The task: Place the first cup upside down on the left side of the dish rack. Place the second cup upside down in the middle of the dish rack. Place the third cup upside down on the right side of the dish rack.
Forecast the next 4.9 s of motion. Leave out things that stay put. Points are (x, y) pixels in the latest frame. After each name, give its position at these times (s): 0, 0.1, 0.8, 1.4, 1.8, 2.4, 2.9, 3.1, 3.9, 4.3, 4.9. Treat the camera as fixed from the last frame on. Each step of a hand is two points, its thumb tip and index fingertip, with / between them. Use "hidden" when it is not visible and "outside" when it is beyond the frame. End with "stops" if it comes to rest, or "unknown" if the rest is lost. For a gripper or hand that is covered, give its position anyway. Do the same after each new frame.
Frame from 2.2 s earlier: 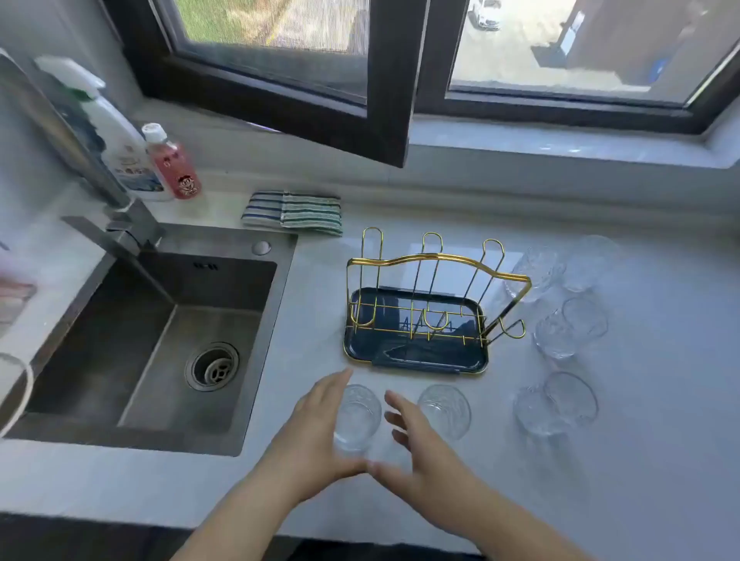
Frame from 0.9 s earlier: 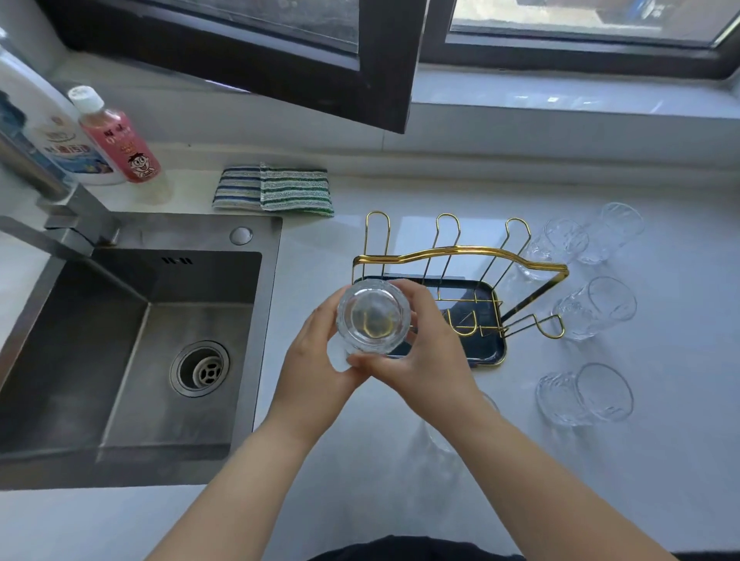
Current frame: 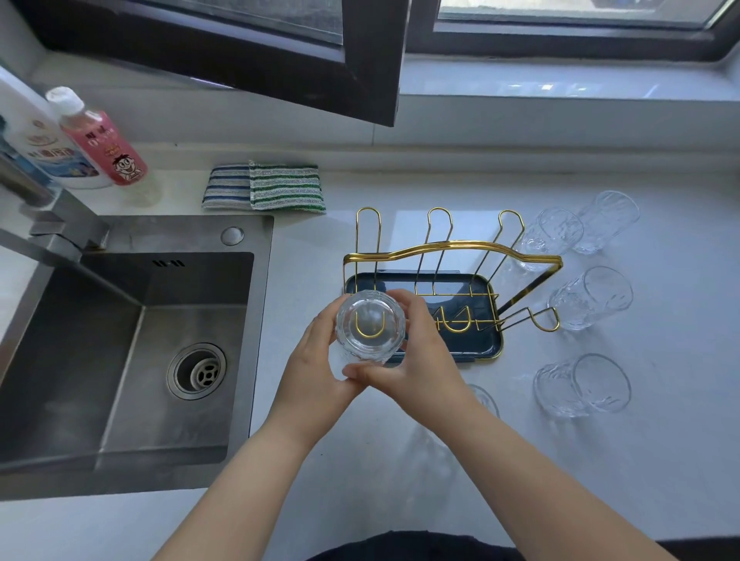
clear patterned glass cup: (476, 407) (476, 407) (476, 407) (489, 423) (535, 365) (460, 316) (454, 319) (454, 321) (446, 326) stops
clear patterned glass cup: (582, 386) (582, 386) (582, 386) (582, 386) (582, 386) (582, 386) (582, 386) (582, 386) (582, 386) (587, 383) (656, 377)
left hand: (379, 366)/(356, 297) (382, 367)/(355, 295) (470, 470)/(446, 375) (516, 471)/(481, 395) (544, 446)/(507, 347) (493, 353)/(445, 264) (471, 334)/(431, 263) (469, 334)/(428, 264) (609, 424)/(598, 356) (615, 416)/(594, 341) (705, 446)/(651, 362)
right hand: (344, 373)/(379, 297) (342, 377)/(388, 292) (467, 481)/(497, 394) (535, 433)/(505, 408) (545, 427)/(557, 311) (443, 364)/(460, 276) (438, 357)/(449, 282) (436, 360)/(449, 282) (597, 410)/(633, 342) (599, 428)/(605, 372) (733, 408)/(632, 346)

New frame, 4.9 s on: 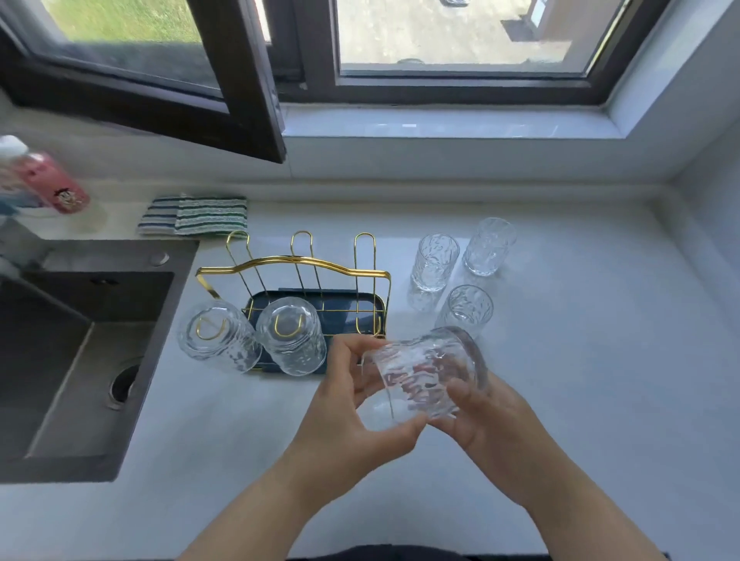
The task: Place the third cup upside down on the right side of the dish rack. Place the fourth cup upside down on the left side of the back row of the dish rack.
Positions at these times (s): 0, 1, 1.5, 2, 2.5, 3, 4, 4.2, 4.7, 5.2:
clear patterned glass cup: (424, 374) (369, 323) (371, 326) (366, 332) stops
clear patterned glass cup: (465, 311) (465, 311) (465, 311) (465, 311) (469, 307) (489, 298) (369, 223) (364, 235) (365, 241) (360, 253)
left hand: (426, 430)/(394, 356) (380, 340)/(348, 275) (378, 334)/(344, 272) (494, 370)/(457, 317) (488, 326)/(456, 276) (507, 320)/(471, 273) (367, 253)/(361, 200) (361, 266)/(358, 224) (359, 270)/(356, 218) (480, 302)/(433, 274)
right hand: (437, 393)/(416, 347) (355, 356)/(368, 290) (355, 362)/(374, 294) (470, 366)/(497, 315) (459, 334)/(470, 297) (523, 306)/(493, 288) (355, 259)/(364, 193) (354, 271)/(360, 209) (352, 276)/(360, 218) (452, 289)/(466, 245)

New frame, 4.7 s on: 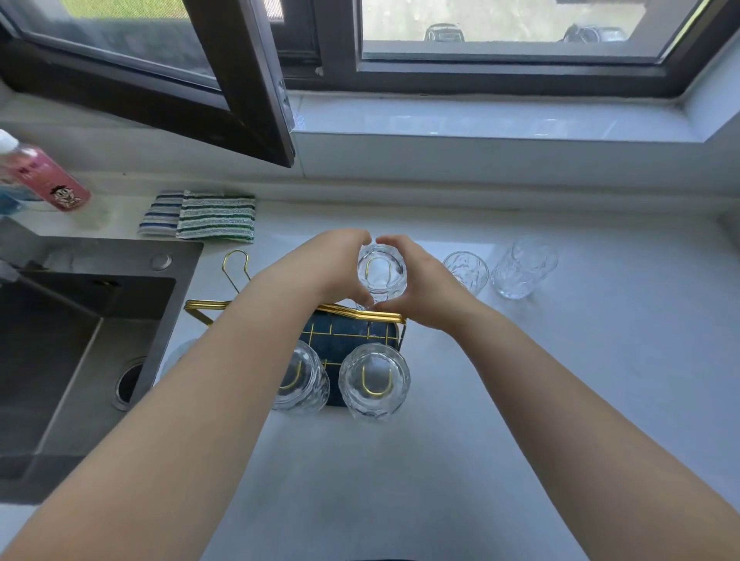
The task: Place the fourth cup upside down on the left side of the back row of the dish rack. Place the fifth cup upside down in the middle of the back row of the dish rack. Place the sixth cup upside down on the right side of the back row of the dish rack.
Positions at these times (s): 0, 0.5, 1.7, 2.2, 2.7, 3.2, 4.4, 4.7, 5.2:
clear patterned glass cup: (465, 273) (465, 273) (482, 263) (280, 226) (298, 259) (302, 269) (307, 278) stops
clear patterned glass cup: (524, 267) (524, 267) (524, 267) (524, 267) (524, 267) (524, 267) (524, 267) (528, 260) (550, 246)
left hand: (372, 305)/(371, 240) (512, 352)/(458, 308) (508, 307)/(457, 233) (294, 272)/(273, 183) (297, 293)/(292, 244) (297, 297)/(297, 252) (549, 298)/(479, 259) (549, 277)/(500, 237) (575, 263)/(543, 215)
right hand: (363, 309)/(376, 239) (478, 326)/(499, 274) (517, 255)/(480, 224) (278, 281)/(273, 188) (306, 299)/(295, 234) (315, 302)/(298, 241) (529, 302)/(572, 264) (507, 289)/(536, 251) (538, 281)/(569, 221)

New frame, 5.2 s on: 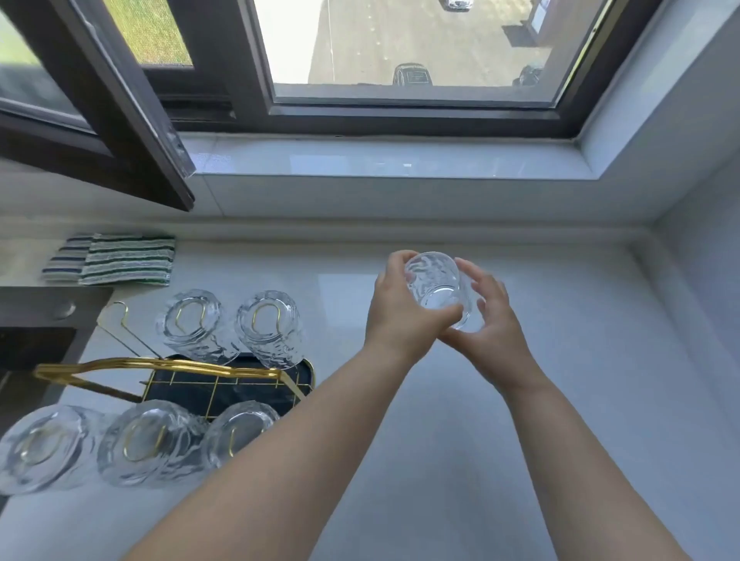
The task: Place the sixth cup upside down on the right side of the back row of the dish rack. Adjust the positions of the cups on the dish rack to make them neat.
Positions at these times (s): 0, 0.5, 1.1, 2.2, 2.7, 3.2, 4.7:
clear patterned glass cup: (437, 288) (218, 320) outside (104, 316) stops
left hand: (459, 305)/(427, 257) (205, 384)/(176, 294) (17, 327)/outside (90, 351)/(96, 287) (2, 535)/(23, 410) (39, 501)/(41, 410) (130, 482)/(154, 375)
right hand: (427, 325)/(455, 262) (243, 339)/(250, 271) outside (91, 355)/(98, 276) outside/(24, 398) outside/(40, 379) (117, 505)/(157, 382)

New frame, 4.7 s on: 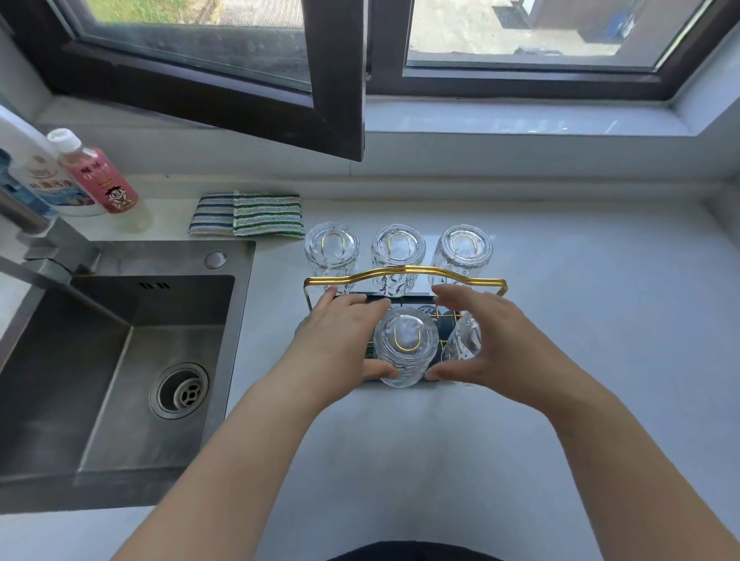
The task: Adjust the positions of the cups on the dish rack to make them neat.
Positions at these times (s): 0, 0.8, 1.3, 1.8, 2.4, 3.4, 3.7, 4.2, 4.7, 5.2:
clear patterned glass cup: (466, 340) (497, 337) (480, 347) stops
clear patterned glass cup: (462, 254) (462, 254) (462, 254) (464, 247) (464, 246) (456, 268) stops
clear patterned glass cup: (397, 254) (397, 254) (397, 254) (397, 254) (397, 254) (419, 225) (424, 217) (417, 219) stops
left hand: (404, 368)/(393, 290) (501, 360)/(487, 294) (514, 315)/(503, 259) (466, 269)/(452, 220) (465, 269)/(454, 224) (410, 272)/(402, 222) (411, 271)/(403, 215) (362, 265)/(346, 193) (341, 275)/(330, 219) (340, 274)/(329, 216)
right hand: (423, 376)/(427, 286) (484, 371)/(505, 293) (552, 295)/(559, 252) (463, 277)/(472, 214) (460, 276)/(471, 214) (405, 269)/(400, 223) (404, 269)/(401, 222) (383, 260)/(376, 202) (341, 270)/(335, 223) (340, 269)/(335, 223)

